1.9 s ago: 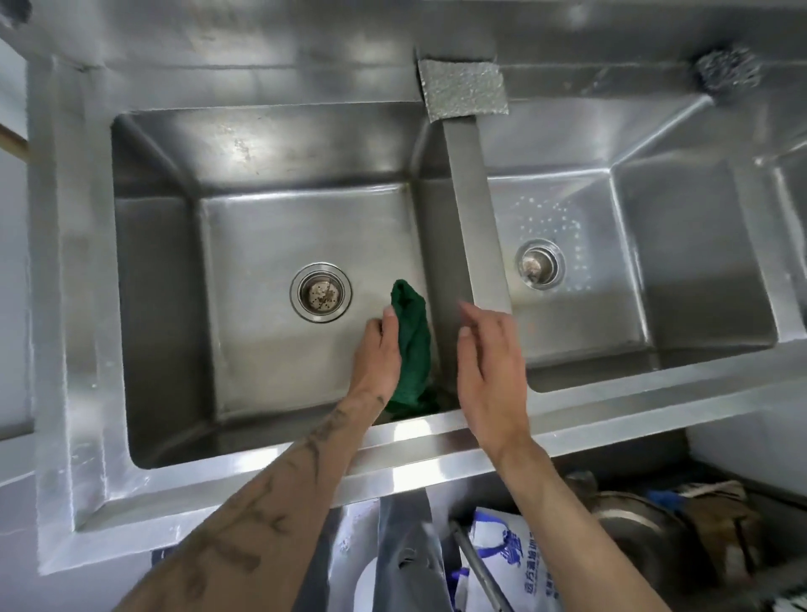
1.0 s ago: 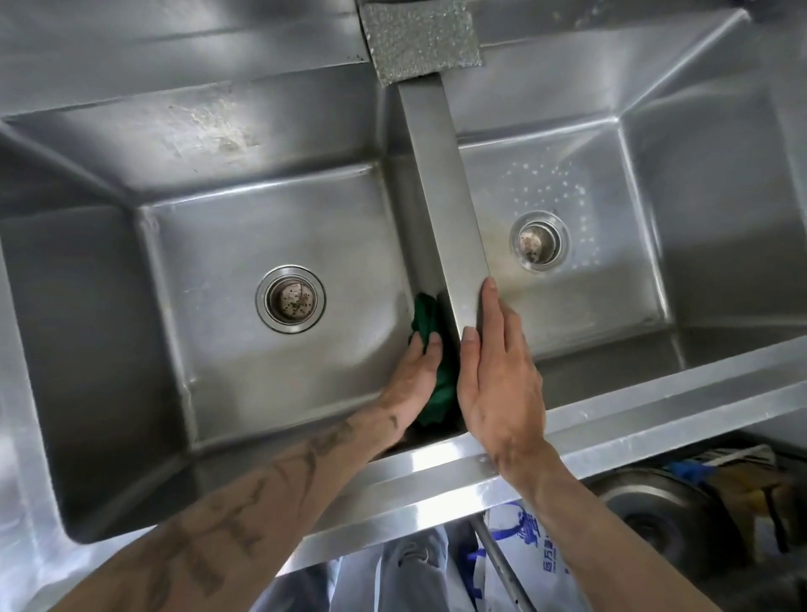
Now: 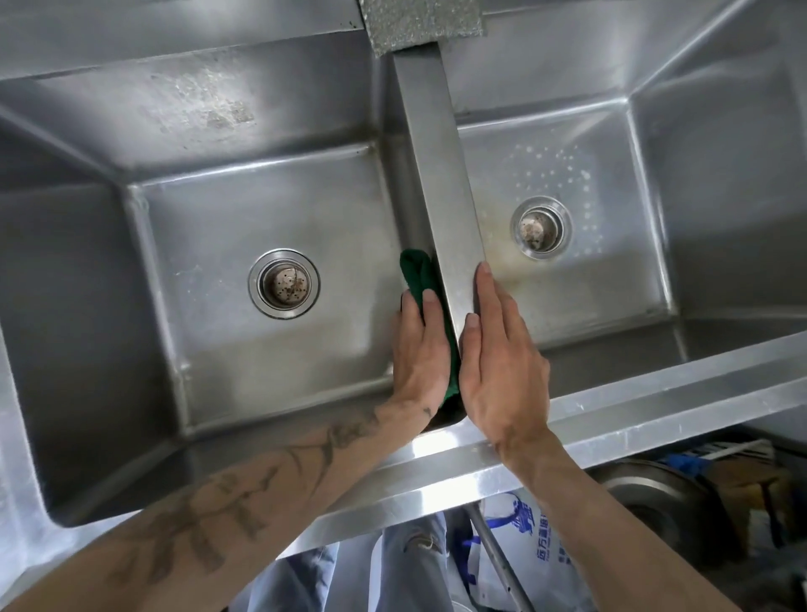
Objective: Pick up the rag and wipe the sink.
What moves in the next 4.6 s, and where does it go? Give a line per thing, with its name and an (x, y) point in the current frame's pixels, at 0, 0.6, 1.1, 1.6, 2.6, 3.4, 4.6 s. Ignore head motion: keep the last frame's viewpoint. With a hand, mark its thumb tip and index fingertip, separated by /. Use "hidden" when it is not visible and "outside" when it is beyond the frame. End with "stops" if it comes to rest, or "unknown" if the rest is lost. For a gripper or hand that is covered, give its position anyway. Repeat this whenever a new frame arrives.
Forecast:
green cleaning rag: (431, 315) (417, 279) (411, 265) (409, 246) (402, 185) (378, 139) (406, 220)
left hand: (425, 291)/(443, 287) (420, 275)/(430, 275) (413, 254)/(423, 262) (405, 232)/(418, 246) (386, 151)/(407, 170) (367, 148)/(350, 136) (403, 212)/(411, 227)

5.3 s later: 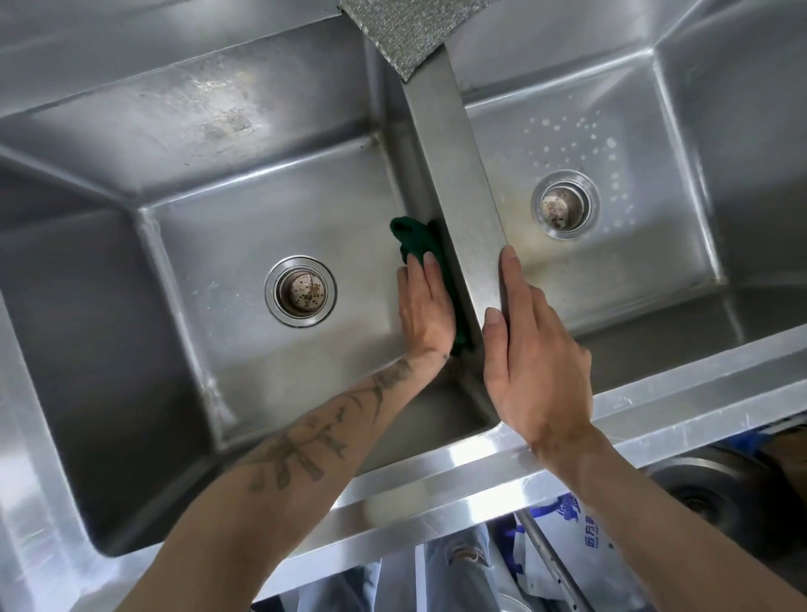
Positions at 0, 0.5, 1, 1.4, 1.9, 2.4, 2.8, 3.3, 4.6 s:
green cleaning rag: (432, 271) (442, 316) (472, 325) (622, 250) (618, 169) (495, 149) (482, 148) (493, 151) (498, 137)
left hand: (425, 257)/(435, 261) (434, 320)/(427, 317) (436, 287)/(467, 273) (594, 187)/(606, 201) (561, 142)/(572, 165) (502, 125)/(489, 105) (500, 163)/(447, 126) (497, 169)/(449, 127) (495, 170)/(445, 129)
right hand: (497, 310)/(511, 252) (497, 311)/(508, 251) (531, 301)/(512, 263) (662, 208)/(589, 219) (680, 116)/(657, 113) (526, 127)/(520, 108) (483, 178)/(462, 149) (478, 147)/(463, 124) (473, 141)/(487, 109)

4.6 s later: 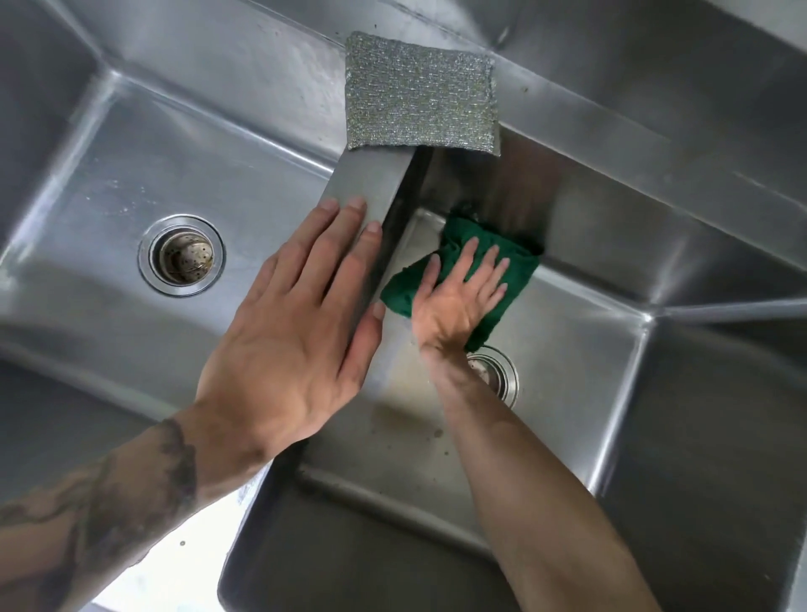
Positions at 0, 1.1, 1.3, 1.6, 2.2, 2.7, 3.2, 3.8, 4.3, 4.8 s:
green cleaning rag: (467, 275) (456, 280) (500, 293) (463, 285) (449, 274) (445, 289) (425, 307) (405, 349) (383, 372) (393, 408)
left hand: (372, 297)/(360, 220) (374, 300)/(356, 219) (376, 300)/(359, 219) (374, 300)/(353, 218) (375, 301)/(355, 217) (334, 331)/(327, 265) (303, 401)/(298, 314) (299, 399)/(294, 315) stops
right hand: (442, 260)/(476, 245) (441, 280)/(456, 251) (481, 286)/(507, 263) (440, 286)/(456, 254) (427, 273)/(437, 242) (419, 284)/(435, 252) (397, 310)/(414, 275) (379, 349)/(391, 312) (361, 378)/(367, 340) (379, 419)/(369, 378)

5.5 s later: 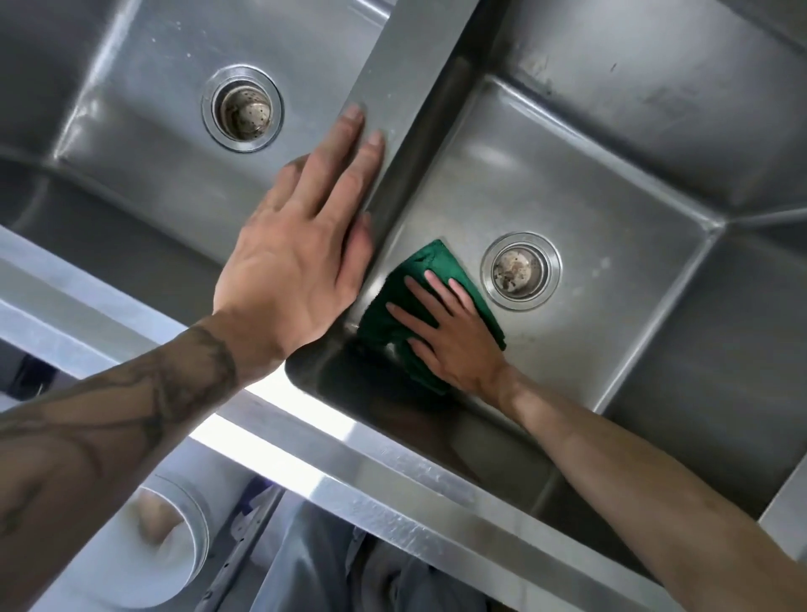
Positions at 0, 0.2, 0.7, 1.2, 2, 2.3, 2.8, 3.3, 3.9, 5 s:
green cleaning rag: (426, 315) (408, 313) (404, 317) (411, 314) (439, 333) (418, 304) (447, 322) (484, 336) (512, 370) (576, 351)
left hand: (361, 210)/(365, 125) (362, 210)/(363, 125) (373, 224)/(367, 139) (371, 223)/(369, 136) (385, 241)/(365, 144) (403, 249)/(375, 148) (388, 242)/(369, 147) (388, 264)/(358, 168) (406, 315)/(356, 234) (416, 315)/(382, 252)
right hand: (408, 332)/(393, 299) (397, 336)/(376, 305) (394, 342)/(372, 312) (385, 334)/(370, 300) (421, 349)/(407, 313) (390, 321)/(384, 280) (425, 340)/(409, 306) (460, 350)/(450, 313) (489, 383)/(476, 345) (549, 345)/(564, 310)

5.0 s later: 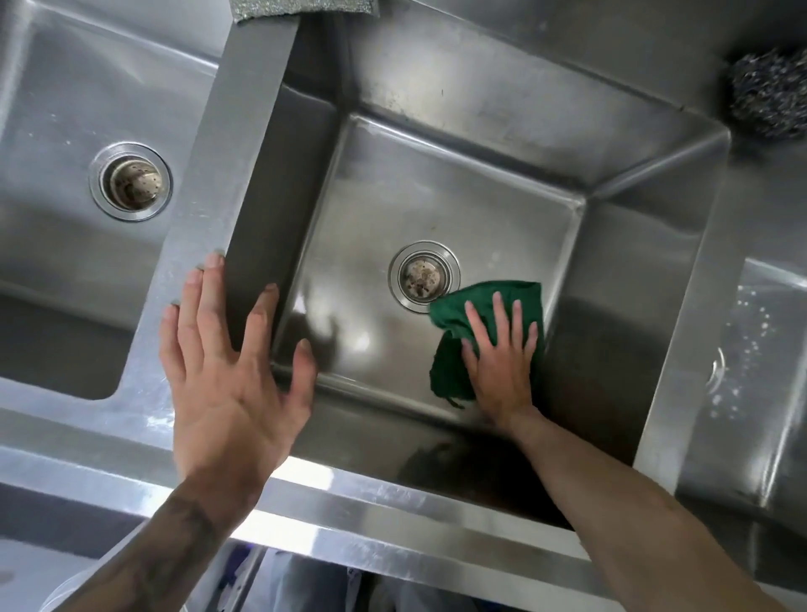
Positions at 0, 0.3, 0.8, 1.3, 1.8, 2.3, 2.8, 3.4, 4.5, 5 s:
green cleaning rag: (489, 338) (488, 347) (482, 343) (487, 335) (500, 308) (514, 263) (490, 223) (490, 216) hidden hidden
left hand: (296, 337)/(257, 287) (301, 336)/(264, 286) (294, 335)/(236, 270) (255, 335)/(198, 262) (261, 335)/(200, 260) (269, 338)/(203, 257) stops
right hand: (464, 338)/(472, 303) (464, 346)/(482, 314) (461, 334)/(478, 306) (472, 331)/(489, 302) (480, 300)/(500, 274) (499, 253)/(519, 228) (478, 218)/(495, 192) (477, 212)/(497, 191) unknown

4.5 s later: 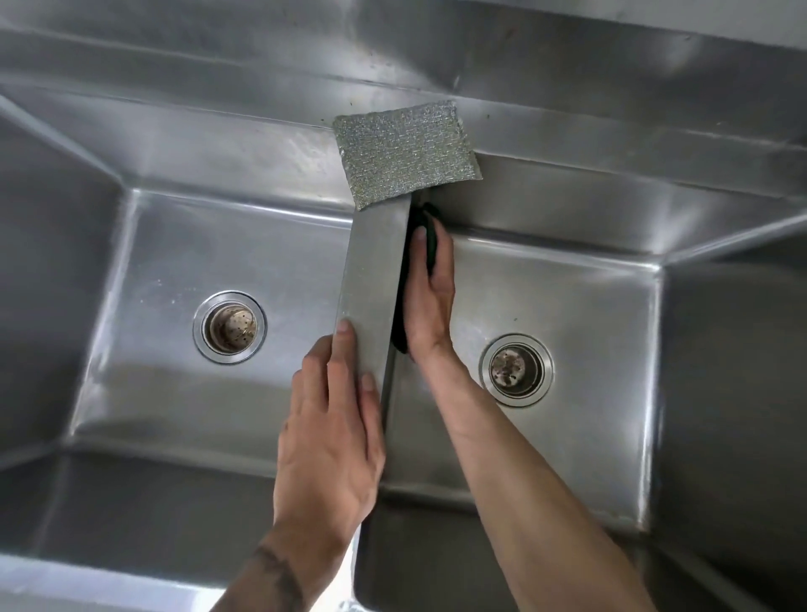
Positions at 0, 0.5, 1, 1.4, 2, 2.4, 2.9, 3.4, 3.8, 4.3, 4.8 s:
green cleaning rag: hidden hidden (416, 291) (410, 315) (401, 343) (397, 357) (399, 378) (394, 410) (390, 427) (388, 484) (438, 534)

